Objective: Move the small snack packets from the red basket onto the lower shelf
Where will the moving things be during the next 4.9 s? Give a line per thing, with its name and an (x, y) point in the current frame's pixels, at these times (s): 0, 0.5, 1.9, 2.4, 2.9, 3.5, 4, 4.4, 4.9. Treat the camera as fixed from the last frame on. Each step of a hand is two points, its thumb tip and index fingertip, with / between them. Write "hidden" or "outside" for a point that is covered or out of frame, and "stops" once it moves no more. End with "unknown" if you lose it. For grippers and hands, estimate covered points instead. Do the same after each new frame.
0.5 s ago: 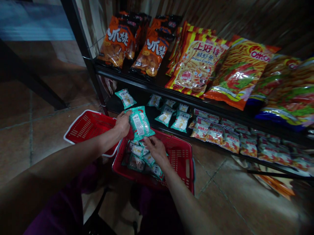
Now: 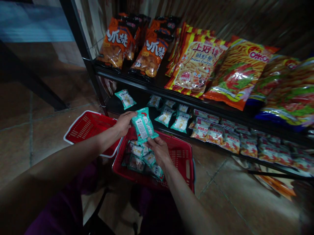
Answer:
left hand: (137, 113)/(136, 114) (138, 111)/(136, 113) (135, 114)/(133, 114) (136, 116)/(135, 116) (134, 117)/(135, 116) stops
right hand: (147, 138)/(148, 138) (147, 137)/(149, 139) (158, 132)/(158, 135) (159, 132)/(160, 136) (154, 133)/(157, 137) (155, 133)/(159, 133) (155, 135)/(159, 129) (155, 137)/(149, 132) (143, 142)/(145, 129)

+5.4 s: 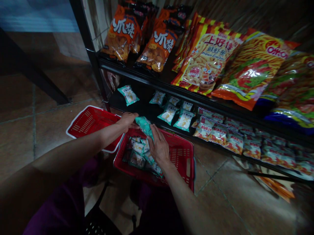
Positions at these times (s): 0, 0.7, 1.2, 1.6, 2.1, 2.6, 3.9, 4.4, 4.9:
small teal and white snack packet: (145, 126) (148, 126) (148, 127) (145, 128) (146, 127) (152, 121) (157, 105) stops
left hand: (139, 115)/(139, 117) (142, 118)/(141, 117) (141, 113)/(139, 111) (138, 111)/(136, 113) (140, 110)/(139, 113) (147, 126)/(145, 124) (150, 109)/(152, 106) (152, 106)/(154, 105) unknown
right hand: (148, 137)/(150, 125) (157, 132)/(156, 127) (154, 132)/(152, 130) (150, 134)/(149, 131) (150, 134)/(149, 131) (156, 128)/(156, 128) (158, 115)/(159, 113) (157, 113)/(159, 108) (156, 113)/(157, 108)

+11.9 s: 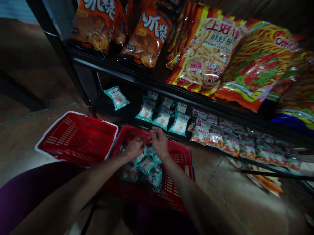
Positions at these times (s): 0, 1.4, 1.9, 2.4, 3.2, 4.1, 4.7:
small teal and white snack packet: hidden hidden (143, 155) (145, 142) (152, 141) (138, 167) (138, 133)
left hand: (140, 145)/(144, 144) (126, 167)/(132, 157) (139, 157)/(139, 150) (144, 136)/(140, 134) (133, 140)/(135, 142) (144, 144)/(141, 143) (124, 120)/(120, 123)
right hand: (153, 131)/(152, 128) (148, 153)/(147, 151) (156, 141)/(156, 139) (158, 143)/(156, 142) (165, 139)/(165, 137) (147, 141)/(145, 137) (147, 147)/(148, 148)

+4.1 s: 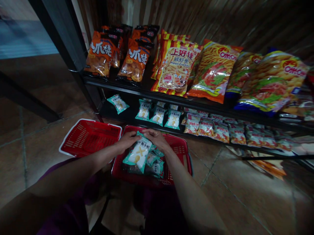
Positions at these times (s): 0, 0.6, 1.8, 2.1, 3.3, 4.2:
small teal and white snack packet: (139, 153) (137, 129) (135, 130) (135, 132) (130, 135) (132, 134)
left hand: (142, 137)/(140, 137) (126, 121)/(123, 123) (122, 122)/(119, 123) (124, 122)/(125, 121) (125, 118)/(124, 121) (124, 116)/(122, 119)
right hand: (144, 134)/(143, 132) (144, 137)/(145, 139) (139, 142)/(143, 143) (138, 144)/(143, 145) (142, 138)/(145, 135) (143, 139)/(146, 140)

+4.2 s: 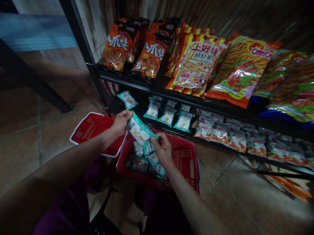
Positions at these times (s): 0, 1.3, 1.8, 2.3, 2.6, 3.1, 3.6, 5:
small teal and white snack packet: (140, 132) (143, 128) (144, 127) (144, 129) (144, 128) (145, 128) (144, 128) (138, 124)
left hand: (134, 113)/(132, 115) (141, 125)/(143, 127) (143, 133)/(146, 126) (142, 136)/(146, 127) (142, 136)/(146, 124) (142, 135)/(138, 124) (138, 134)/(138, 131) unknown
right hand: (151, 138)/(155, 139) (153, 135)/(155, 136) (150, 134)/(155, 136) (150, 136)/(155, 138) (150, 136)/(154, 137) (149, 135)/(153, 136) (144, 145)/(143, 146) (140, 142)/(141, 141)

